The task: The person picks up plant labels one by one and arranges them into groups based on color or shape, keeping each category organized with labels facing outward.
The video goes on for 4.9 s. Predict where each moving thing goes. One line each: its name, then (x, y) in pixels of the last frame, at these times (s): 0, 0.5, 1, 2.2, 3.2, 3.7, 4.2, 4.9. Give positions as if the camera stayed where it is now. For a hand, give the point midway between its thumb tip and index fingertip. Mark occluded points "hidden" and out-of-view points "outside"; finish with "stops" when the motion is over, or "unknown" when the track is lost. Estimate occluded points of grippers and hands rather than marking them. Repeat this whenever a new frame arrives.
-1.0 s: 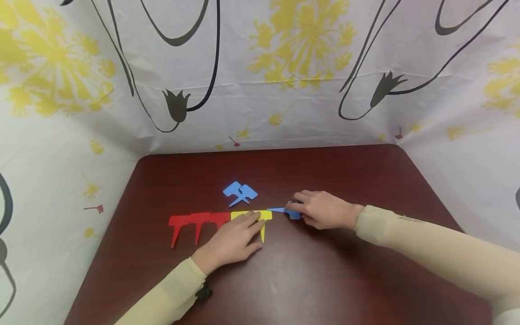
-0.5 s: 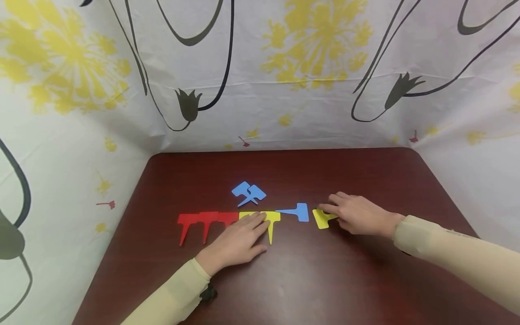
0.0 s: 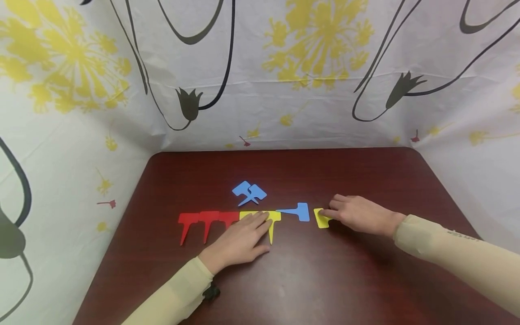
yellow T-shaped plant label: (323, 218) (323, 215) (322, 211) (298, 221) (292, 220) stops
blue T-shaped plant label: (299, 212) (299, 212) (299, 212) (294, 206) (291, 199) stops
right hand: (337, 215) (335, 214) (335, 212) (308, 227) (299, 221) (299, 222) (298, 220) (294, 210)

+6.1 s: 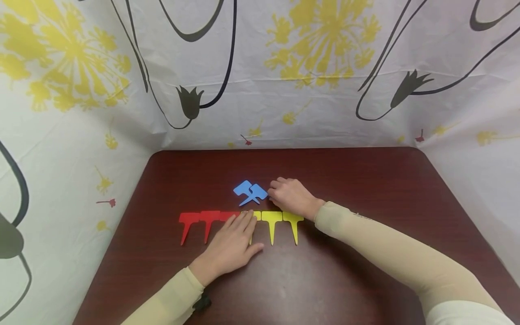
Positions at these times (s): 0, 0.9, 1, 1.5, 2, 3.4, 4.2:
blue T-shaped plant label: (270, 196) hidden hidden hidden hidden (312, 215) (314, 219)
right hand: (275, 197) (278, 193) (279, 194) (285, 191) (301, 194) (320, 225) (321, 229)

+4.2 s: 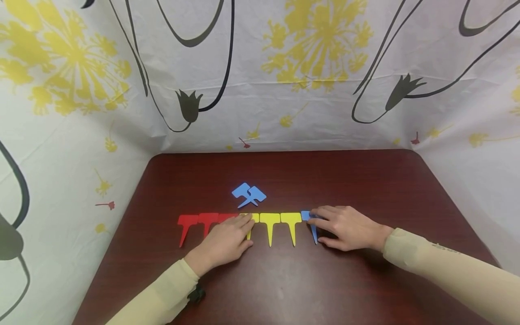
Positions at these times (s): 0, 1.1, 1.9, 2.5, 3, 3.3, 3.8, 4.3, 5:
blue T-shaped plant label: (256, 194) (256, 194) (251, 197) (242, 204) (243, 206) hidden hidden hidden (282, 195)
right hand: (318, 230) (291, 206) (254, 200) (247, 205) (252, 204) (253, 201) (260, 197) (272, 199) (298, 200)

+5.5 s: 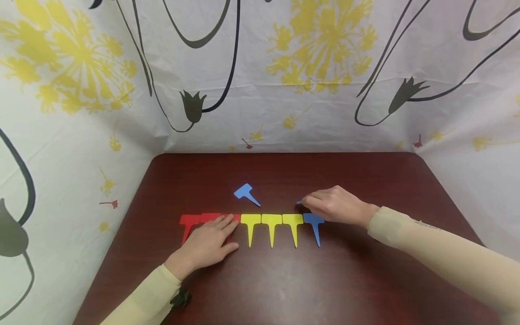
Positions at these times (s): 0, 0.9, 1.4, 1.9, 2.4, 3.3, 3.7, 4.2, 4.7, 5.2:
blue T-shaped plant label: (300, 202) (329, 210) (334, 213) (333, 215) (333, 215) (338, 218) stops
blue T-shaped plant label: (245, 192) (245, 192) (245, 192) (245, 192) (245, 192) (245, 192) (245, 192) (246, 190) (248, 189) (261, 186)
right hand: (314, 205) (336, 215) (341, 224) (345, 226) (346, 226) (287, 205) (270, 205) (268, 202) (272, 195) (282, 187)

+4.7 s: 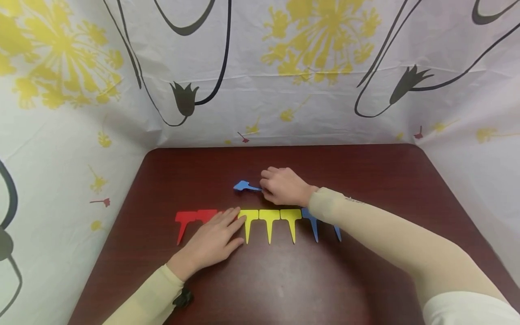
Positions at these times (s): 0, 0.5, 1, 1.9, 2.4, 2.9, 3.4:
blue T-shaped plant label: (244, 186) (257, 183) (282, 185) (332, 193) (349, 202) (357, 212) (358, 215)
right hand: (270, 191) (279, 183) (302, 186) (351, 198) (365, 217) (370, 234) (370, 240)

